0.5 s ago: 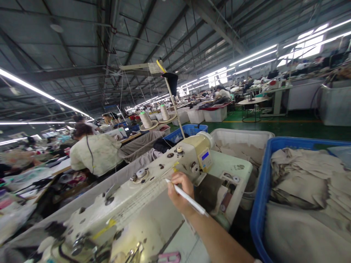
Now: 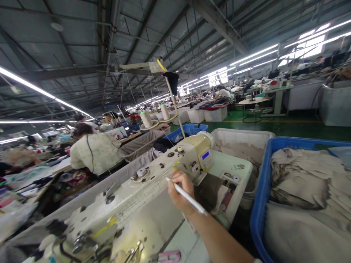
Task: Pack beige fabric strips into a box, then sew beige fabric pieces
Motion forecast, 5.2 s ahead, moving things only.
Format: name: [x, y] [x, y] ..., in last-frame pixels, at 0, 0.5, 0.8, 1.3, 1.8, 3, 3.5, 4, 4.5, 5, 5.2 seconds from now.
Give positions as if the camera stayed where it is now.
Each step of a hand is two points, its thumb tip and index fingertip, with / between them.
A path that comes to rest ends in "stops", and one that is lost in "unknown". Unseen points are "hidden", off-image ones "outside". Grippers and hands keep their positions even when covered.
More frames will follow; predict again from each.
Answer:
white pen: [187, 197] [198, 219] [176, 255] [185, 223] [185, 218] stops
right hand: [171, 183]/[173, 185] [171, 205]/[173, 204] [171, 246]/[160, 245] [181, 219]/[171, 218] outside outside outside outside outside outside outside

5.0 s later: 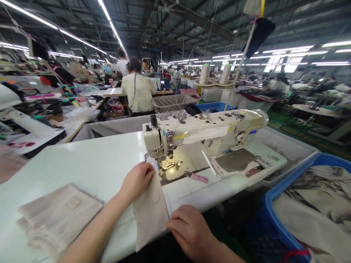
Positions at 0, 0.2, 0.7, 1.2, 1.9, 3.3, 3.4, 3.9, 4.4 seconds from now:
beige fabric piece: [151, 209] [136, 211] [113, 202] stops
left hand: [152, 170]/[152, 174] [141, 170]/[142, 172] [105, 208]/[108, 194] [127, 174]/[132, 166] [151, 174]/[150, 179] [162, 210]/[156, 217] [162, 209]/[157, 213] [156, 171]/[153, 178] [154, 164]/[153, 170]
right hand: [172, 225]/[168, 231] [156, 231]/[155, 236] [164, 180]/[162, 170] [154, 161]/[155, 162] [163, 182]/[162, 185] [161, 183]/[155, 178] [161, 185]/[158, 182] [157, 215]/[151, 210] [158, 164]/[156, 164]

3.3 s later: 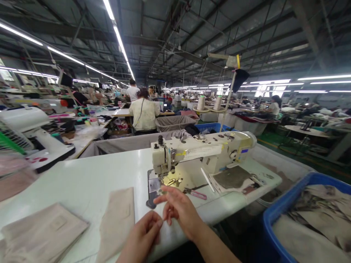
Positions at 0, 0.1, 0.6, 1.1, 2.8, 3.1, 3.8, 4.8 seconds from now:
pink thread snips: [196, 194] [196, 194] [196, 194] [196, 194] [194, 192] [191, 198] [184, 217] [191, 193]
left hand: [166, 218]/[160, 229] [166, 217]/[160, 225] [162, 182]/[158, 190] [160, 178]/[157, 184] outside [199, 259]/outside [179, 210]/[179, 214] [164, 190]/[164, 194]
right hand: [167, 193]/[160, 190] [166, 194]/[163, 193] [161, 226]/[155, 222] [162, 178]/[160, 178] [198, 196]/[196, 194] [200, 191]/[197, 190] [182, 217]/[183, 216] [188, 196]/[189, 194]

